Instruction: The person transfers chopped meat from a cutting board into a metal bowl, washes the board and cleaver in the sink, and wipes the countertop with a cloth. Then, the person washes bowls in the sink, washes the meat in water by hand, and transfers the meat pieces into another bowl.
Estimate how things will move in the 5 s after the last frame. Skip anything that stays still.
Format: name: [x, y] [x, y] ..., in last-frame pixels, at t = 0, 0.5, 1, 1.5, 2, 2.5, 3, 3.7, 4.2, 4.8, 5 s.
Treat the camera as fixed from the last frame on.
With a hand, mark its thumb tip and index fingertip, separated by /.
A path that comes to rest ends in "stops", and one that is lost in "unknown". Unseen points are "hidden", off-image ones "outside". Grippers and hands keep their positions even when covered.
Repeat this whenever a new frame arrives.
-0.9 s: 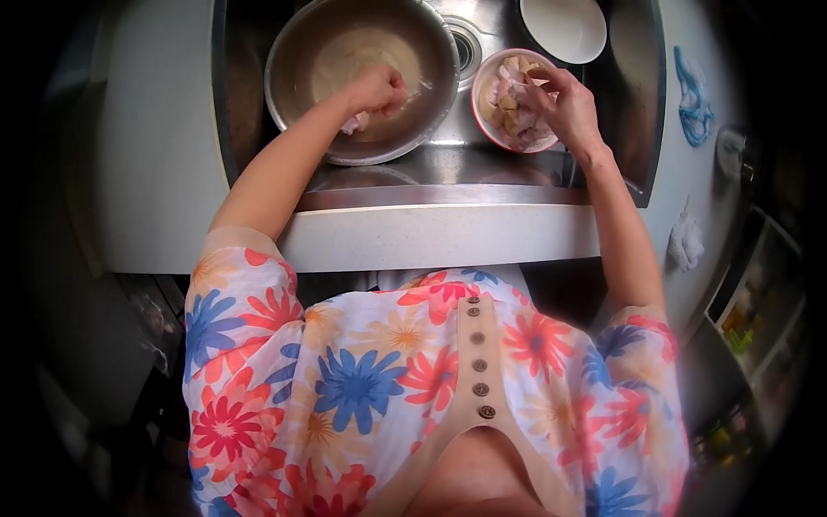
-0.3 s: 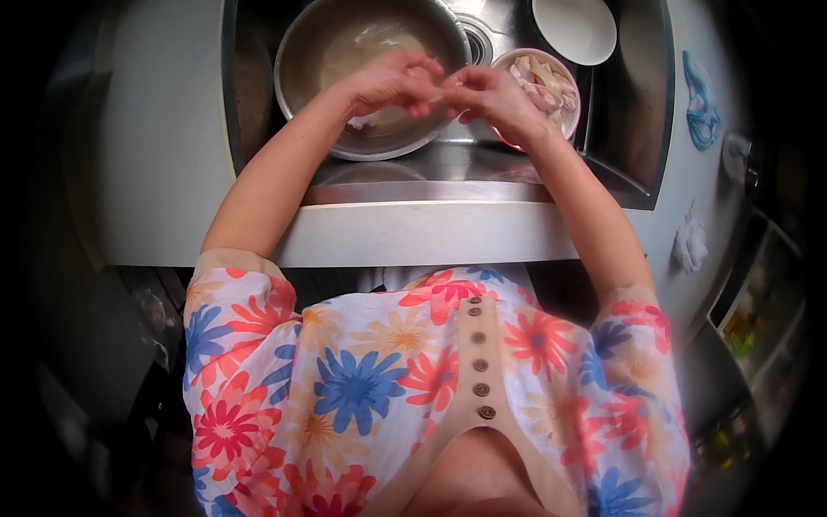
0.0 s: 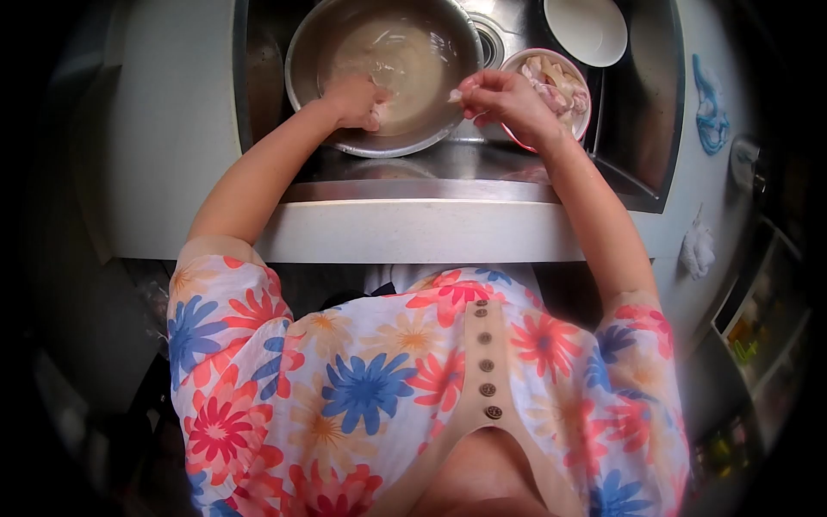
small pale meat scrap: [455, 96] [549, 93] hidden hidden hidden hidden hidden hidden hidden hidden hidden
handful of raw meat pieces: [376, 114] [385, 95] [544, 87] [545, 95] [535, 86] [538, 89] [535, 94] [527, 92] hidden hidden hidden
left hand: [372, 116]/[385, 99] [387, 112]/[394, 105] [529, 101]/[532, 77] [523, 92]/[536, 79] [516, 82]/[531, 72] [523, 117]/[528, 112] [523, 113]/[527, 111] [501, 102]/[506, 101] [340, 75]/[337, 71] [352, 59]/[352, 51] [354, 58]/[356, 53]
right hand: [463, 93]/[462, 95] [548, 91]/[545, 92] [567, 117]/[568, 121] [558, 128]/[560, 125] [535, 115]/[529, 108] [539, 118]/[538, 115] [546, 113]/[544, 119] [544, 121]/[546, 119] [586, 150]/[591, 156] [580, 140]/[585, 145] [584, 139]/[590, 145]

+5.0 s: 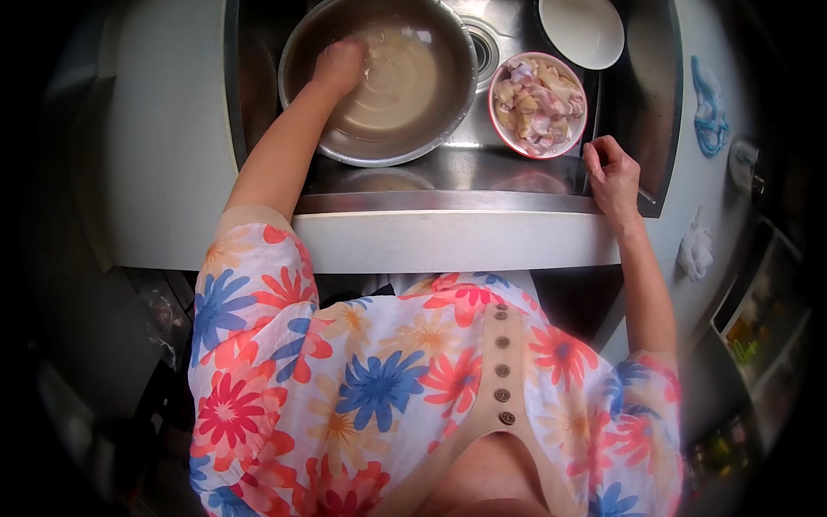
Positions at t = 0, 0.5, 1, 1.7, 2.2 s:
tiny white meat scrap: hidden hidden hidden [421, 63] [536, 116]
left hand: [360, 61]/[361, 55] [363, 55]/[362, 57] [370, 67]/[372, 65] [420, 67]/[418, 62] [373, 106]/[374, 90]
right hand: [586, 145]/[592, 151] [595, 142]/[599, 147] [592, 139]/[596, 144] [516, 74]/[499, 88] [541, 123]/[533, 120]

